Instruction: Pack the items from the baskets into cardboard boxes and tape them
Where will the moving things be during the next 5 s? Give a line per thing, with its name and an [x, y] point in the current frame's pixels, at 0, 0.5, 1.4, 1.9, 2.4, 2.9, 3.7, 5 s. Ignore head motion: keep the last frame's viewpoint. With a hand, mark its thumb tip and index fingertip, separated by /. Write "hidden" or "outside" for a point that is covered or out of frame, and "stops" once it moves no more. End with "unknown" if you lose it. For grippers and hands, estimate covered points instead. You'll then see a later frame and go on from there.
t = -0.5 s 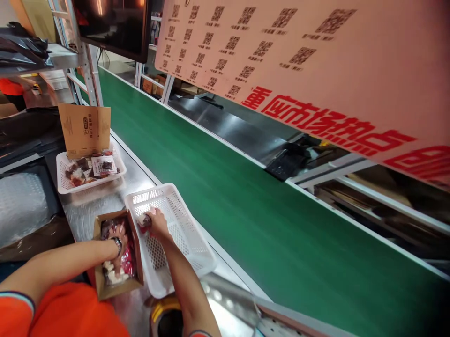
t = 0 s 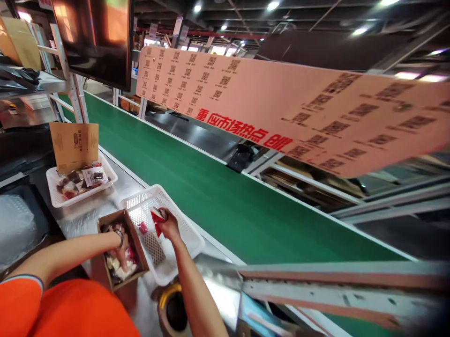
small cardboard box: [122, 249] [112, 241] [122, 249] [120, 249] [123, 249] [121, 241] stops
red snack packet: [158, 221] [128, 241] [123, 255] [123, 255] [123, 255] [123, 255] [123, 255] hidden
small red sachet: [143, 227] [143, 227] [143, 227] [142, 232] [156, 235] [123, 232] hidden hidden
right hand: [158, 222]/[156, 211] [120, 249]/[125, 226] [152, 237]/[146, 225] [143, 235]/[141, 233] [150, 234]/[148, 231] [114, 262]/[115, 237] [114, 257]/[113, 242] [109, 263]/[130, 236]

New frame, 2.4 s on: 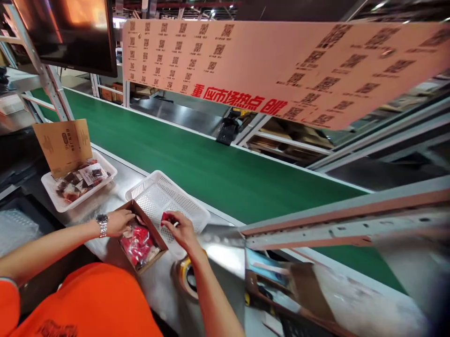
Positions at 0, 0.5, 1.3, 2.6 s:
small cardboard box: [141, 239] [136, 232] stops
small red sachet: [167, 219] [135, 223] hidden hidden
left hand: [130, 229]/[136, 215] [120, 226]/[128, 213] [120, 241]/[127, 233] [132, 230]/[132, 202]
right hand: [162, 219]/[159, 217] [133, 253]/[129, 230] [132, 249]/[127, 235] [128, 255]/[142, 226]

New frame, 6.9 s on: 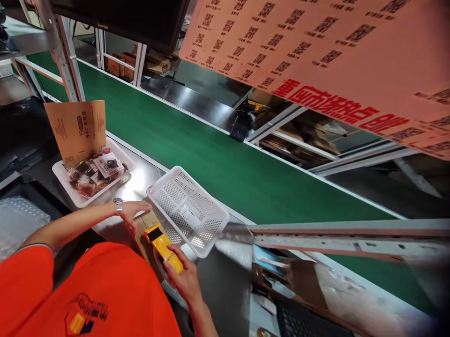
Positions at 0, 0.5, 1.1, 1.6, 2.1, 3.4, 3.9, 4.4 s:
small cardboard box: [150, 238] [156, 249] [148, 233] [127, 212] [134, 219] hidden [125, 206] [131, 207]
yellow tape dispenser: [165, 250] [192, 298] [194, 285] [186, 269] [180, 259] [158, 236] [158, 227] [173, 252]
left hand: [140, 232]/[151, 214] [141, 239]/[157, 223] [125, 234]/[143, 211] [118, 231]/[125, 203] [141, 222]/[132, 207] unknown
right hand: [164, 261]/[166, 249] [189, 315]/[187, 296] [186, 287]/[183, 274] [176, 272]/[175, 260] [170, 265]/[169, 249] [161, 244]/[160, 233] [157, 213]/[154, 216] [167, 232]/[158, 233]

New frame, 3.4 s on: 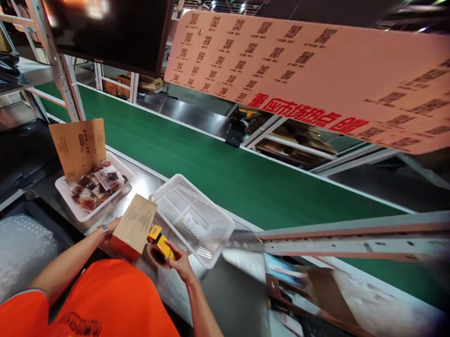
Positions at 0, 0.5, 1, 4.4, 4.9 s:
small cardboard box: hidden [124, 217] [127, 217] [139, 231] [139, 231]
yellow tape dispenser: [160, 247] [155, 235] [166, 258] [227, 286] [227, 286]
white shipping label: [195, 223] [195, 223] [195, 223] [194, 228] [181, 238]
right hand: [164, 257]/[163, 245] [159, 223]/[156, 227] [170, 243]/[162, 245] [195, 230]/[203, 233] [182, 238]/[179, 245]

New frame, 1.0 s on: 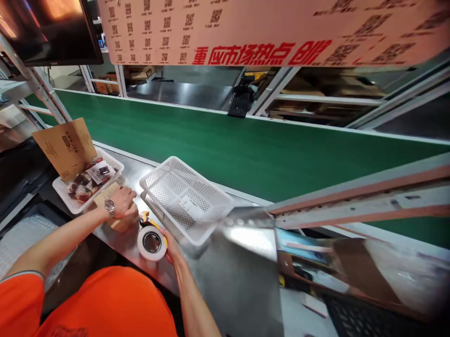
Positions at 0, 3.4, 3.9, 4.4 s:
small cardboard box: [118, 206] [135, 220] stops
yellow tape dispenser: [151, 239] [215, 261] stops
white shipping label: [193, 204] [191, 211] [167, 220] [136, 233]
left hand: [137, 205]/[135, 198] [141, 229]/[137, 210] [137, 232]/[136, 215] [138, 248]/[139, 249]
right hand: [157, 225]/[152, 228] [191, 212]/[198, 214] [165, 218]/[167, 226] [134, 253]/[136, 254]

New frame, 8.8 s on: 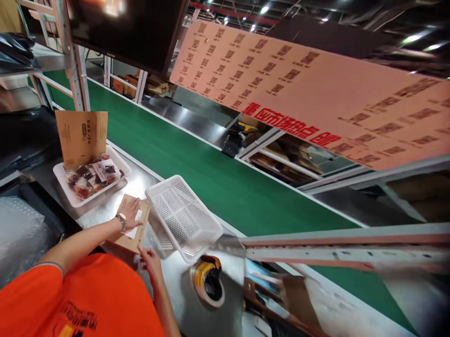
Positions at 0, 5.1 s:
small cardboard box: [131, 225] [149, 129]
white shipping label: [134, 223] [150, 124]
left hand: [143, 221]/[142, 205] [70, 166]/[67, 169]

